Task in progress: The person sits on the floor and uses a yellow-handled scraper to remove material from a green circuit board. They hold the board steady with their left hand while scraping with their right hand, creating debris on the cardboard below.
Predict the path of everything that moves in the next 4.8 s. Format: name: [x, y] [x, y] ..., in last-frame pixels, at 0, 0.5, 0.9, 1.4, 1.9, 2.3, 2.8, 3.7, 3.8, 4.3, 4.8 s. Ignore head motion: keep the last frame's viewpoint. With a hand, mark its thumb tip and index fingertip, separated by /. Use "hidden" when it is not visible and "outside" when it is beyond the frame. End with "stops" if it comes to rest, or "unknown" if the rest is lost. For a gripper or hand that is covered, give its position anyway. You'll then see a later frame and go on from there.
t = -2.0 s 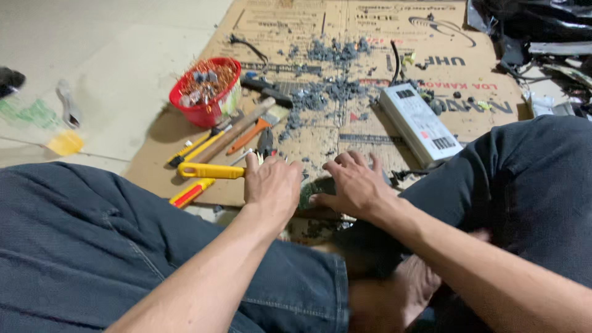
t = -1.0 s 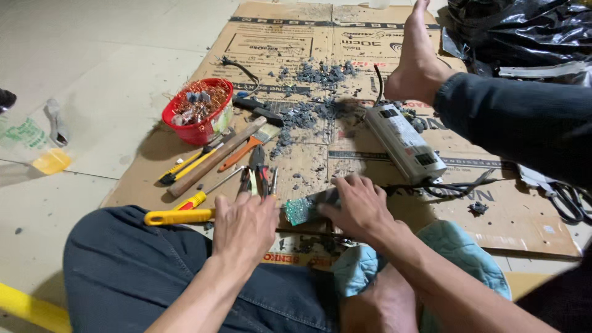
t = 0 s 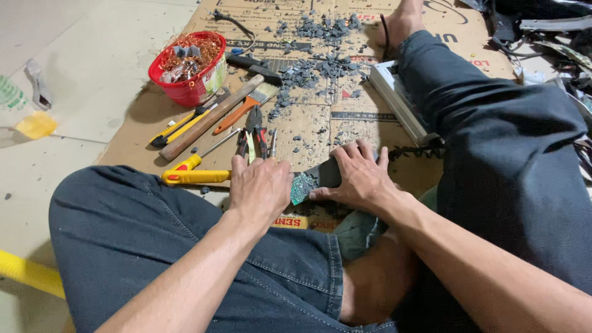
yellow-handled scraper: [220, 176] [225, 173] [229, 174] [238, 161] [238, 163] [231, 168] [230, 173] [230, 174] [231, 170] [232, 174] [228, 178]
left hand: [287, 174]/[281, 180] [283, 177]/[281, 183] [283, 179]/[283, 183] [290, 182]/[289, 184] [290, 184]/[290, 186] [286, 184]/[285, 188] stops

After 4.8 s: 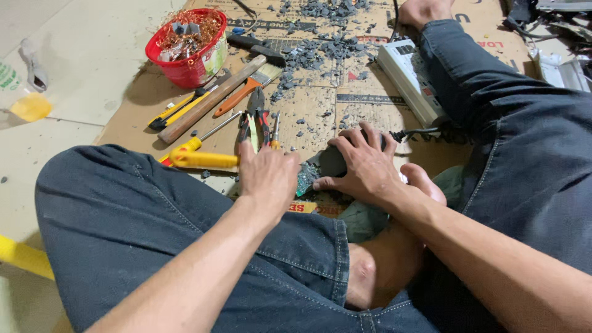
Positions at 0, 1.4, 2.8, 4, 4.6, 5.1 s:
yellow-handled scraper: [228, 161] [228, 157] [230, 158] [229, 164] [238, 157] [240, 167]
left hand: [285, 170]/[283, 175] [287, 166]/[285, 168] [285, 170]/[288, 172] [285, 164]/[286, 171] [294, 163]/[293, 166] [296, 159]/[296, 163]
right hand: [310, 186]/[329, 146] [312, 181]/[333, 147] [315, 180]/[333, 145] [315, 174]/[338, 144] [316, 176]/[337, 144] [319, 171]/[339, 143]

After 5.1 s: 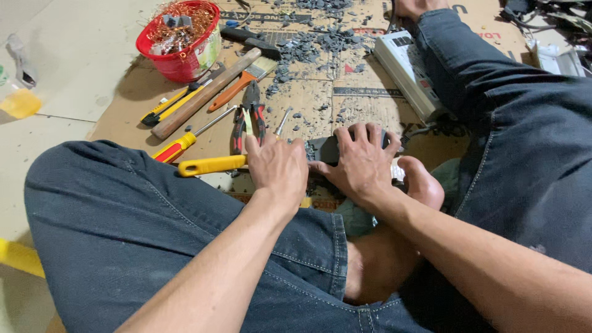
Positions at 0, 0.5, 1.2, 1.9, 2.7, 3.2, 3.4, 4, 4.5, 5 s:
yellow-handled scraper: [236, 162] [224, 167] [234, 165] [242, 171] [242, 164] [239, 158] [239, 158] [233, 160] [235, 161] [241, 166]
left hand: [294, 153]/[294, 157] [297, 152]/[288, 158] [299, 142]/[294, 150] [304, 139]/[299, 148] [296, 138]/[299, 147] [294, 135]/[296, 142] [294, 138]/[295, 142] [290, 140]/[291, 146] [296, 129]/[291, 139] [300, 139]/[297, 144]
right hand: [316, 165]/[337, 137] [313, 157]/[339, 136] [323, 159]/[346, 141] [318, 160]/[341, 141] [318, 159]/[345, 144] [316, 159]/[343, 143] [314, 162]/[343, 143] [316, 158]/[343, 143] [316, 154]/[342, 143] [313, 153]/[343, 147]

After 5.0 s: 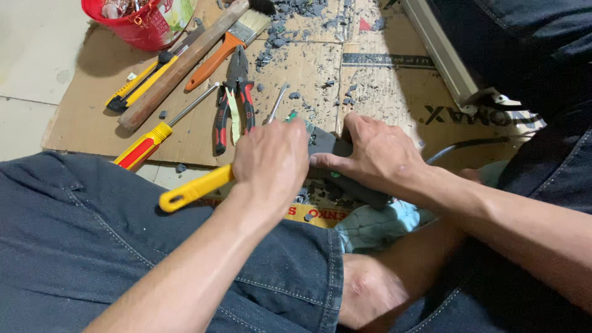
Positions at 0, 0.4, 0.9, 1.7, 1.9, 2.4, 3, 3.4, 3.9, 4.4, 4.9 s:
yellow-handled scraper: [222, 176] [225, 164] [218, 168] [194, 153] [195, 146] [203, 115] [198, 154] [204, 124] [195, 114] [191, 108] [198, 139]
green circuit board with dark gray coating: [339, 151] [338, 150] [339, 150] [336, 129] stops
left hand: [295, 140]/[292, 144] [292, 136]/[295, 142] [285, 138]/[289, 138] [276, 121]/[267, 130] [276, 123]/[267, 135] [272, 119]/[279, 123] [279, 120]/[274, 133] [268, 126]/[276, 129] [264, 113]/[282, 114] [268, 115]/[271, 130] [274, 129]/[274, 138]
right hand: [311, 155]/[350, 144] [313, 159]/[352, 146] [311, 157]/[348, 144] [327, 154]/[327, 114] [318, 145]/[322, 110] [318, 148]/[320, 112] stops

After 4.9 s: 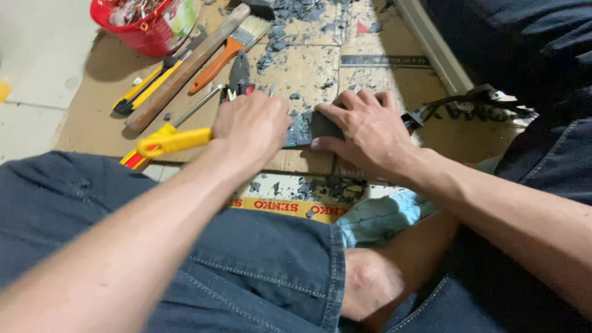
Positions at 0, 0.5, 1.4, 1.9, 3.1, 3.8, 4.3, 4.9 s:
yellow-handled scraper: [202, 137] [236, 152] [237, 142] [228, 146] [212, 138] [206, 142] [205, 148] [207, 151]
left hand: [275, 126]/[275, 136] [294, 116]/[298, 125] [297, 115]/[301, 121] [298, 121]/[297, 126] [277, 124]/[280, 129] [275, 125]/[277, 128] [273, 136]/[276, 140] [276, 133]/[280, 138]
right hand: [315, 147]/[320, 110] [315, 147]/[331, 116] [318, 145]/[336, 116] [312, 143]/[333, 118] [309, 149]/[332, 120] [311, 154]/[324, 118] stops

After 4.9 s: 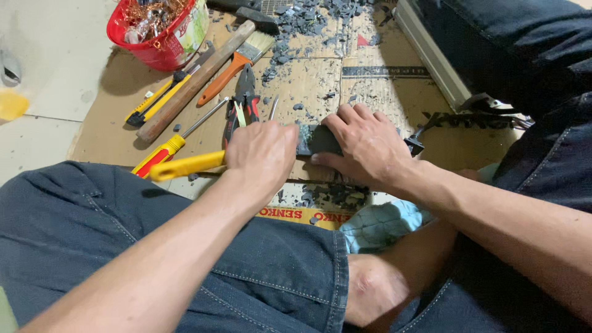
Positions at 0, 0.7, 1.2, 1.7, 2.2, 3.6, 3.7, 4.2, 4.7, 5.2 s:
yellow-handled scraper: [215, 160] [234, 175] [228, 173] [230, 175] [217, 163] [191, 184] [189, 185] [192, 183] [224, 169] [267, 153]
green circuit board with dark gray coating: [334, 141] [335, 141] [334, 141] [332, 140] [332, 139] [334, 137] [336, 135] [340, 129] stops
left hand: [280, 142]/[284, 147] [290, 141]/[290, 146] [285, 146]/[288, 154] [287, 139]/[289, 147] [280, 143]/[285, 146] [272, 149]/[269, 149] [267, 150]/[266, 150] [277, 144]/[278, 159] [300, 124]/[301, 134] [313, 130]/[306, 142]
right hand: [313, 160]/[328, 129] [316, 160]/[330, 128] [314, 156]/[328, 127] [312, 161]/[328, 127] [312, 157]/[329, 128] [311, 155]/[304, 122] [310, 168]/[296, 134] [330, 145]/[358, 122] [329, 153]/[360, 122] [329, 148]/[359, 123]

